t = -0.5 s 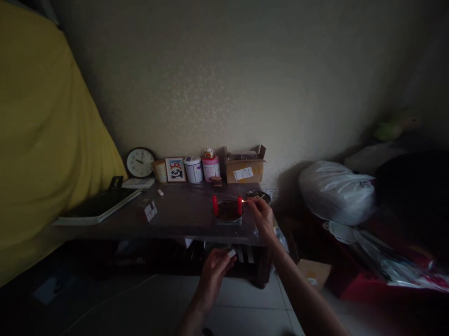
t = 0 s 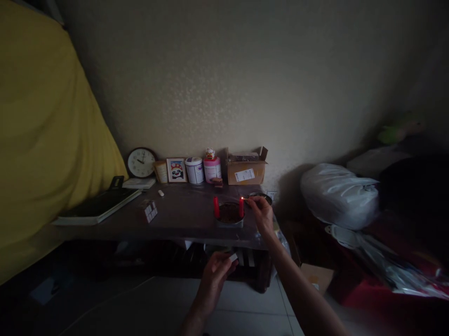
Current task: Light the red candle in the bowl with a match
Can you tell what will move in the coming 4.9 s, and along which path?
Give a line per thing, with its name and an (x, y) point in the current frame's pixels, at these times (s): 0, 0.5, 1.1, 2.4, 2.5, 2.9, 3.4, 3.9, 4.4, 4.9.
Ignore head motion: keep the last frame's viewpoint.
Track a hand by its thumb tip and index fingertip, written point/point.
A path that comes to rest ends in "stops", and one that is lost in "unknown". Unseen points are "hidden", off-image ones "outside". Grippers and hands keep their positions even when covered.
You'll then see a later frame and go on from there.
wooden match: (245, 199) (244, 197) (244, 198) (288, 201) (312, 195) (292, 206) (286, 215) (275, 211) (261, 197) hidden
small matchbox: (232, 259) (233, 258) (232, 257) (233, 260) (233, 261) (235, 260) (236, 263) (239, 268) (239, 269) (235, 263)
left hand: (229, 259)/(230, 259) (230, 259)/(230, 258) (229, 258)/(229, 259) (230, 261)/(229, 262) (230, 260)/(230, 263) (230, 262)/(230, 263) (230, 264)/(231, 262) (233, 269)/(235, 267) (234, 267)/(233, 269) (235, 272)/(232, 270)
right hand: (249, 200)/(249, 201) (248, 200)/(249, 200) (248, 199)/(248, 200) (298, 203)/(297, 206) (307, 200)/(302, 205) (300, 206)/(297, 212) (289, 214)/(290, 215) (278, 212)/(277, 212) (263, 199)/(261, 198) (241, 257)/(238, 260)

